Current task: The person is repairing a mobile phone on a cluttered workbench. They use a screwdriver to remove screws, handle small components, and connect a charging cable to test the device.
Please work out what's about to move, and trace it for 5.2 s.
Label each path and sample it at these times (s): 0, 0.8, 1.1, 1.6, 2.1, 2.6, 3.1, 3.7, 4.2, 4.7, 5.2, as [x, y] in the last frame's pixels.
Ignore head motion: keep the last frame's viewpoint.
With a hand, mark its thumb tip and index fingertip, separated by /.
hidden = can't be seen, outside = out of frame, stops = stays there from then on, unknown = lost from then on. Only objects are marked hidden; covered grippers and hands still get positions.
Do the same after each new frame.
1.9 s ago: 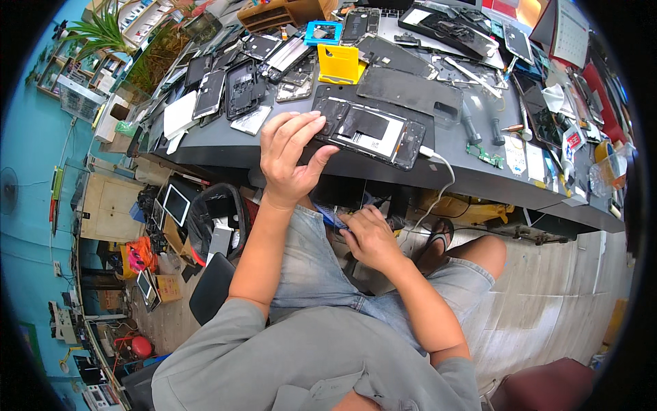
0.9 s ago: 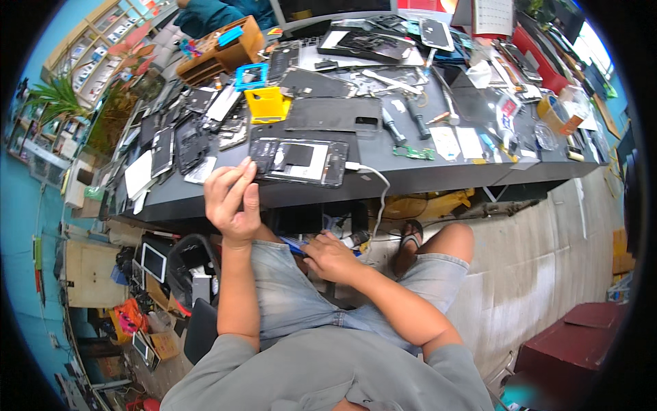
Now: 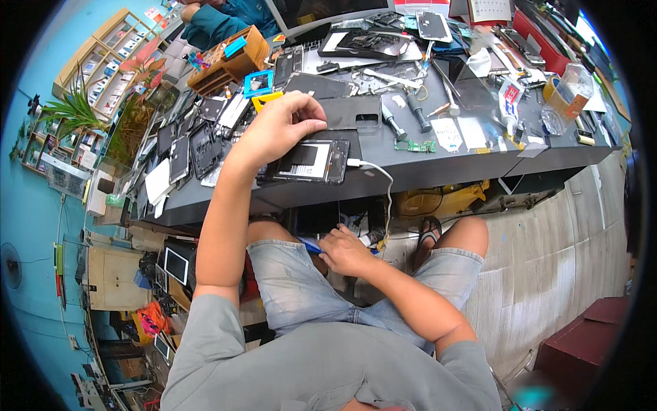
black phone back cover: [342, 113] [342, 113] [342, 113] [342, 113] [342, 113] [342, 114] [334, 118] [334, 120] [332, 119] [332, 121] [328, 110]
left hand: [323, 126]/[318, 120] [249, 119]/[247, 115] [259, 103]/[262, 93] [321, 102]/[316, 99] [319, 99]/[315, 95] [317, 101]/[314, 97] [314, 97]/[313, 94] [309, 107]/[307, 102] [311, 108]/[309, 103] [311, 107]/[307, 100] [306, 95]/[301, 92]
right hand: [322, 258]/[322, 248] [326, 258]/[326, 249] [328, 257]/[329, 248] [330, 255]/[331, 247] [330, 257]/[331, 247] [332, 260]/[333, 251] stops

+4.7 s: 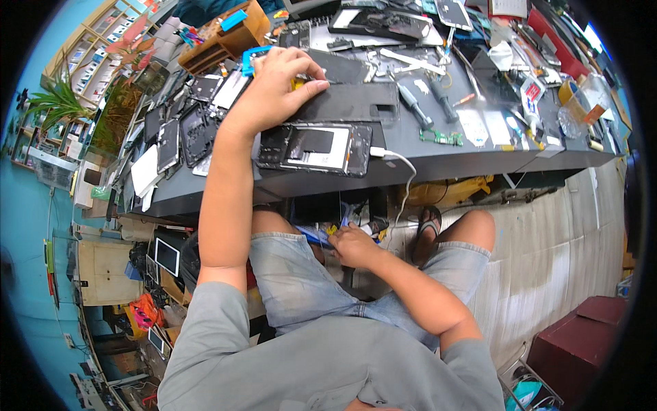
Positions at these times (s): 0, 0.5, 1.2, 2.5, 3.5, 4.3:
left hand: [320, 86]/[315, 78] [315, 72]/[309, 69] [320, 78]/[321, 72] [318, 82]/[332, 71] [326, 78]/[333, 69] [317, 78]/[332, 68]
right hand: [334, 251]/[334, 243] [333, 251]/[332, 244] [334, 253]/[333, 243] [334, 252]/[335, 242] [323, 267]/[319, 249] [323, 275]/[326, 264]

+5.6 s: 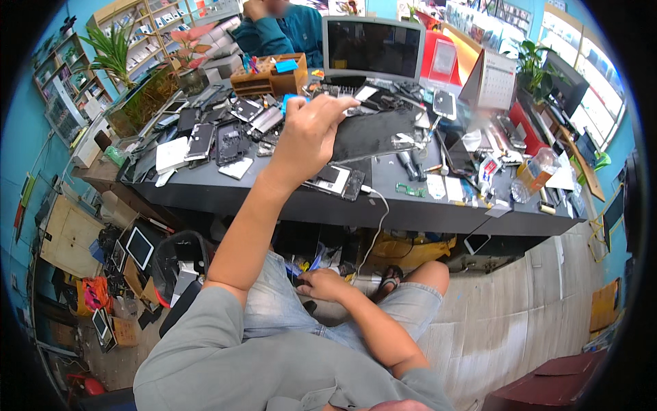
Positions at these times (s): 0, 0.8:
black phone back cover: [372, 135] [380, 270]
left hand: [339, 117]/[355, 105] [342, 260]/[345, 253]
right hand: [300, 289]/[302, 279] [354, 266]/[359, 256]

